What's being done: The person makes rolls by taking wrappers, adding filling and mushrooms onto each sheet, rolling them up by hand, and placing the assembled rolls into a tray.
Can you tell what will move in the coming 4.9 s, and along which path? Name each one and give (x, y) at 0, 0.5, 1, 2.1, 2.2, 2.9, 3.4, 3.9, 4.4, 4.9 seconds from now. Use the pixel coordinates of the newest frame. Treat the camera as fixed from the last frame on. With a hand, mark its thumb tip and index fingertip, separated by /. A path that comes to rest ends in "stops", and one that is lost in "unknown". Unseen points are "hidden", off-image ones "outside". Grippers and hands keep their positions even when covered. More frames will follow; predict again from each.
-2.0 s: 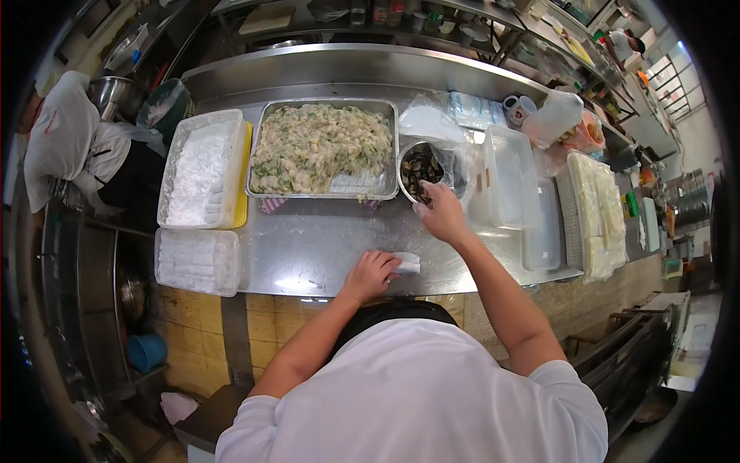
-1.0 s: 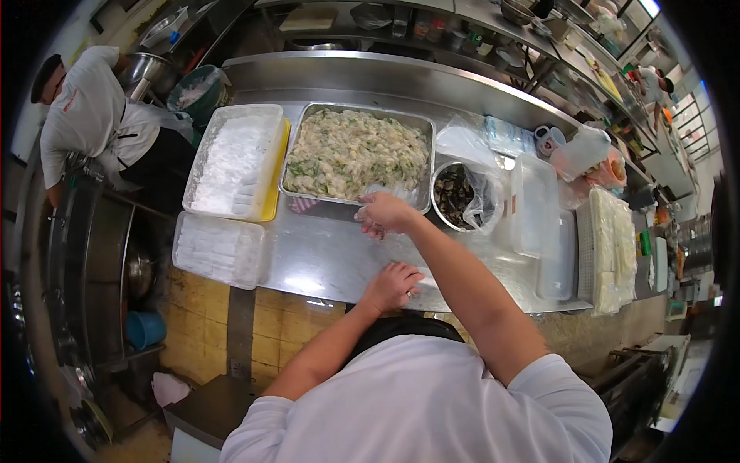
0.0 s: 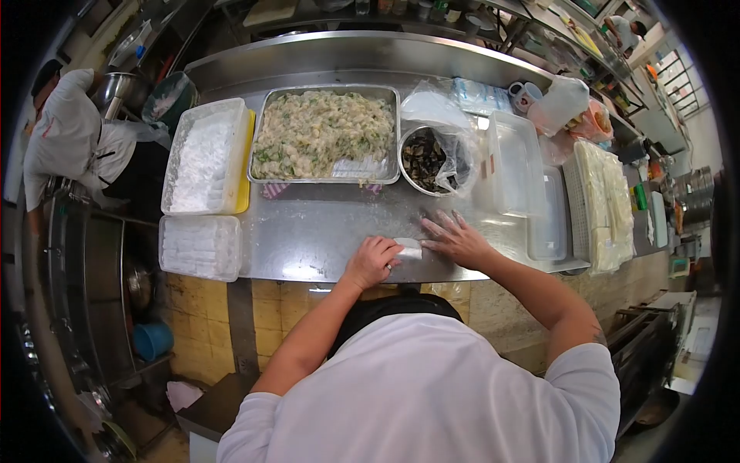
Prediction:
white wrapped roll: (405, 250) (402, 246) (401, 239) (206, 152) (210, 156) (221, 165) stops
round white wrapper: hidden hidden hidden hidden hidden hidden hidden (433, 101) (402, 194) (380, 241)
left hand: (397, 262)/(402, 248) (399, 255)/(403, 242) (394, 235)/(392, 221) (287, 235)/(279, 225) (286, 236)/(278, 225) (290, 238)/(284, 228) (362, 245)/(359, 228) (378, 246)/(371, 224) (367, 246)/(351, 220) (354, 274)/(360, 267)
right hand: (442, 249)/(420, 240) (410, 258)/(409, 245) (409, 250)/(409, 228) (208, 155)/(209, 144) (212, 158)/(213, 150) (213, 170)/(214, 162) (439, 131)/(439, 127) (444, 121)/(446, 117) (413, 242)/(409, 230) (402, 274)/(404, 269)

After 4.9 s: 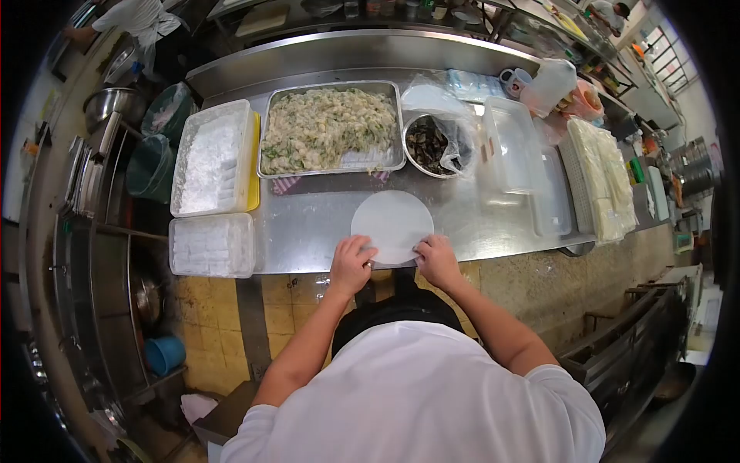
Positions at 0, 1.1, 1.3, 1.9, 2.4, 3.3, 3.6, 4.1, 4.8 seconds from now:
round white wrapper: (392, 226) (391, 215) stops
portion of pale filling with green bits: hidden hidden hidden hidden hidden hidden (351, 166) (379, 191) (388, 232)
left hand: (369, 260)/(375, 252) (380, 250)/(379, 237) (378, 244)/(372, 227) (376, 242)/(370, 226) (376, 242)/(370, 226) (376, 242)/(371, 227) (377, 242)/(371, 226) (378, 243)/(370, 235) (371, 244)/(369, 237)
right hand: (416, 256)/(417, 252) (429, 218)/(433, 195) (396, 155)/(395, 137) (363, 143)/(361, 142) (364, 163)/(359, 164) (374, 163)/(372, 166) (355, 164)/(351, 162) (374, 186)/(370, 187) (396, 235)/(391, 232)

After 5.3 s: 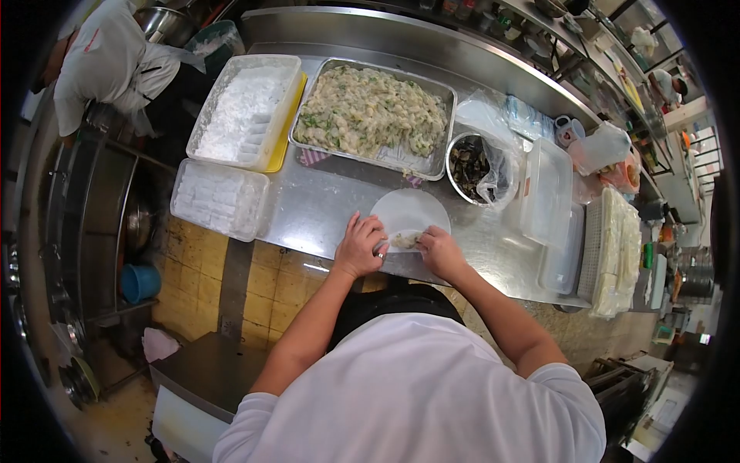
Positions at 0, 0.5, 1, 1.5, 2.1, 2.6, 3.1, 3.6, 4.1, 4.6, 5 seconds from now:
dark mushroom slice: hidden hidden hidden hidden hidden (480, 158) (422, 227) (408, 240) stops
right hand: (420, 246)/(420, 246) (430, 237)/(423, 231) (457, 148)/(463, 147) (490, 129)/(486, 125) (462, 155)/(470, 158) (473, 160)/(482, 158) (422, 227)/(422, 221) (413, 246)/(413, 245) (414, 242)/(416, 241) (450, 229)/(446, 221) (427, 243)/(421, 229)

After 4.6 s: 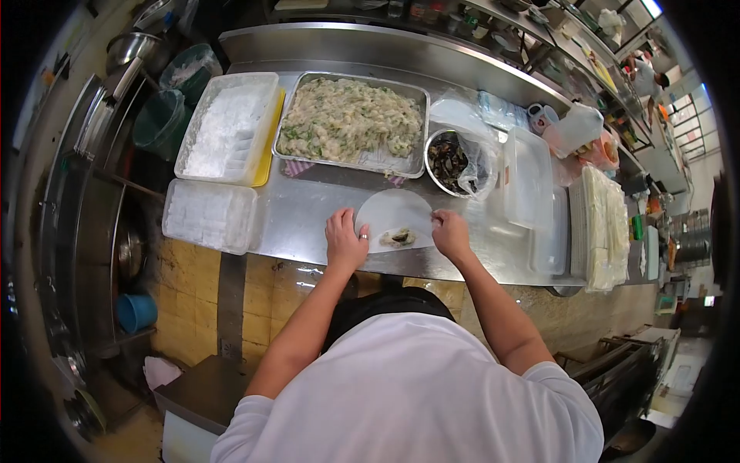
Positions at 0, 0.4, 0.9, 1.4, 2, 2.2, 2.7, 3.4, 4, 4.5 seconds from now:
round white wrapper: (395, 220) (396, 220) (401, 220) (388, 223) (402, 220) (404, 224) (401, 225) (406, 249) (407, 239) (405, 237)
left hand: (366, 229)/(353, 210) (365, 228)/(360, 223) (366, 228)/(362, 225) (376, 251)/(371, 255) (396, 250)/(395, 244) (401, 255)/(403, 246) (398, 258)/(403, 227) (397, 275)/(405, 260) (402, 250)/(398, 247) (399, 252)/(402, 240)
right hand: (436, 223)/(431, 216) (415, 239)/(407, 226) (433, 227)/(438, 220) (416, 241)/(423, 235) (416, 247)/(421, 246) (415, 248)/(419, 243) (409, 256)/(407, 242) (416, 278)/(412, 261) (412, 264)/(413, 255) (413, 256)/(412, 246)

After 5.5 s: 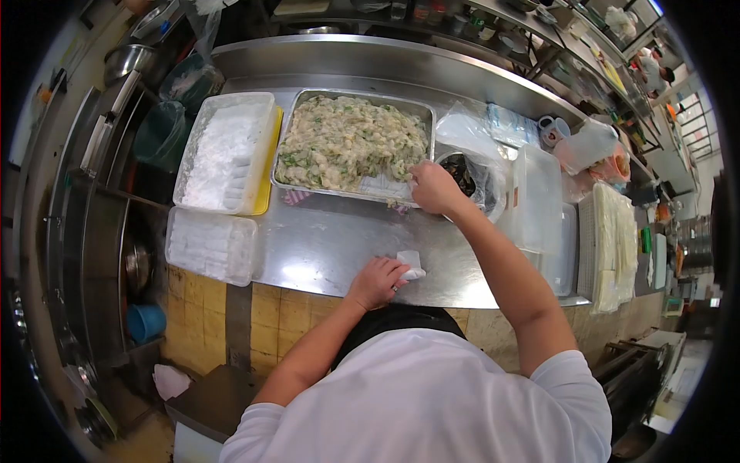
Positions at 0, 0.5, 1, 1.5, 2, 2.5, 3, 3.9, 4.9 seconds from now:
round white wrapper: (409, 266) (409, 265) (409, 266) (410, 266) (411, 267) (409, 265) (408, 265) (397, 255) (243, 143)
left hand: (403, 283)/(408, 268) (403, 282)/(408, 267) (403, 282)/(408, 268) (404, 283)/(408, 269) (403, 282)/(408, 269) (405, 281)/(408, 267) (405, 270)/(407, 260) (381, 254)/(377, 240) (300, 245)/(291, 232)
right hand: (412, 185)/(409, 176) (376, 190)/(368, 191) (374, 191)/(356, 193) (367, 199)/(345, 198) (427, 265)/(407, 253) (422, 285)/(416, 269) (417, 276)/(416, 265) (410, 268)/(403, 246) (239, 146)/(243, 140)

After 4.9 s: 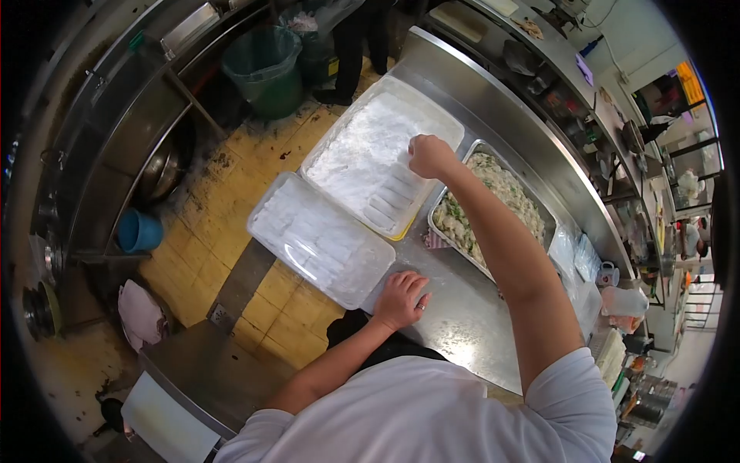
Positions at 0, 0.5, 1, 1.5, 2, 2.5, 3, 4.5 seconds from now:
round white wrapper: hidden hidden hidden hidden (591, 285) (585, 274) (564, 326) (582, 283)
left hand: (427, 295)/(426, 279) (427, 296)/(426, 280) (426, 299)/(427, 283) (448, 316)/(450, 301) (467, 334)/(471, 320) (466, 334)/(468, 319) (458, 333)/(462, 316) (461, 340)/(468, 322)
right hand: (413, 161)/(414, 154) (413, 160)/(402, 152) (515, 263)/(525, 247) (544, 318)/(551, 305) (583, 300)/(582, 292) (576, 278)/(574, 277) (547, 340)/(551, 340) (578, 307)/(581, 307)

